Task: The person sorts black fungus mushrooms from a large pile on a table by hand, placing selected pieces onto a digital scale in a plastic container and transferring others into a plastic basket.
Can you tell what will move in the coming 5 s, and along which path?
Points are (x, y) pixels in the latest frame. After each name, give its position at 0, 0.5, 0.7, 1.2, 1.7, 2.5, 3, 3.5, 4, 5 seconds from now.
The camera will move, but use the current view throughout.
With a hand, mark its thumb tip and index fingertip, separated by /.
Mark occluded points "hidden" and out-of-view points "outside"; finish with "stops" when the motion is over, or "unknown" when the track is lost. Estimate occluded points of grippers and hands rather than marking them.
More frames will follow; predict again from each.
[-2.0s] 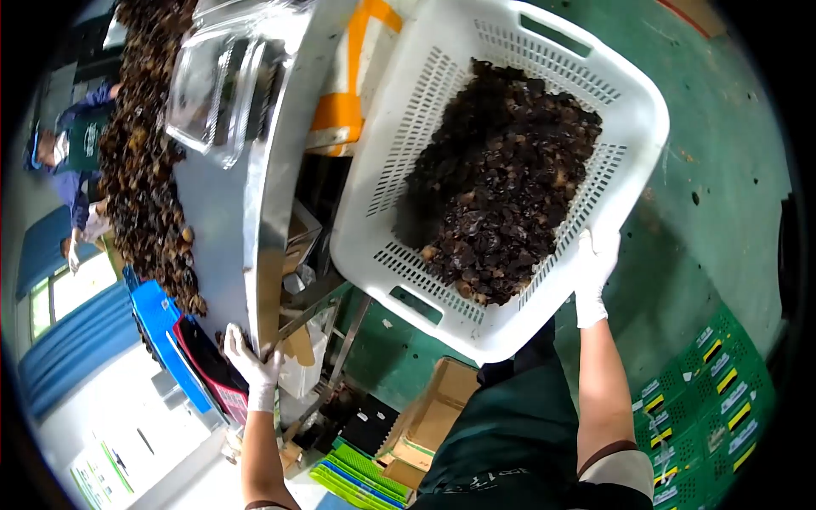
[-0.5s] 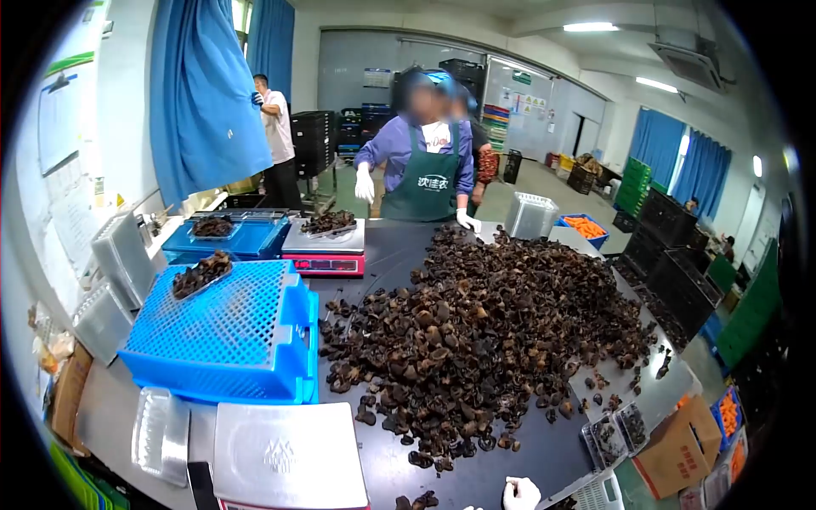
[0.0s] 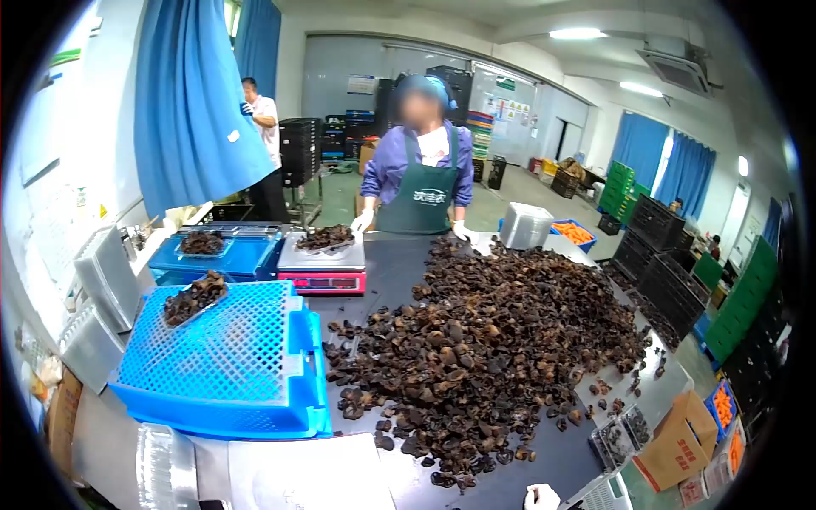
clear plastic tray: (166, 469) (166, 469) (166, 469) (163, 463) (198, 491) (300, 498) stops

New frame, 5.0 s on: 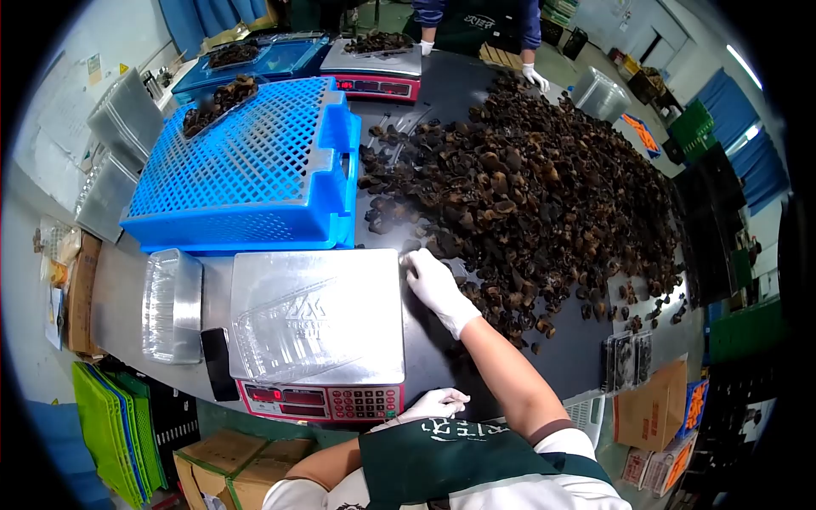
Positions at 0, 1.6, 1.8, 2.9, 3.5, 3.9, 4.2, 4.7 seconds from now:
handful of black fungus pieces: hidden (463, 357) (462, 362) (314, 316) (325, 328) (323, 316) stops
black fungus piece: hidden (518, 370) (514, 375) (354, 319) stops
left hand: (463, 404)/(468, 402) (457, 362)/(461, 350) (466, 371)/(469, 363) (301, 333)/(298, 316) (285, 325)/(288, 311) (328, 334)/(308, 326) (323, 333)/(309, 327) (306, 334)/(302, 321)
right hand: (406, 274)/(405, 263) (521, 368)/(521, 368) (523, 372)/(514, 369) (414, 338)/(418, 328) (493, 393)/(492, 391) (475, 396)/(475, 393) stops

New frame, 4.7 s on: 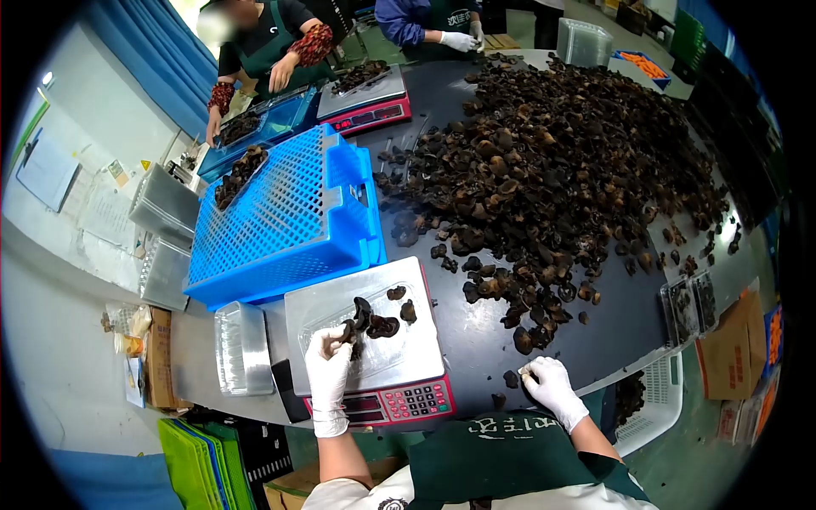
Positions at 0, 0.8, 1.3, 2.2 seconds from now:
brown-black fungus piece: (523, 340) (523, 340) (523, 340) (522, 371)
left hand: (346, 345)/(341, 334) (402, 352)/(403, 338) (475, 354)/(481, 334) (517, 342)/(534, 350)
right hand: (524, 377)/(524, 376) (530, 374)/(528, 370) (542, 341)/(543, 321) (544, 356)/(541, 336)

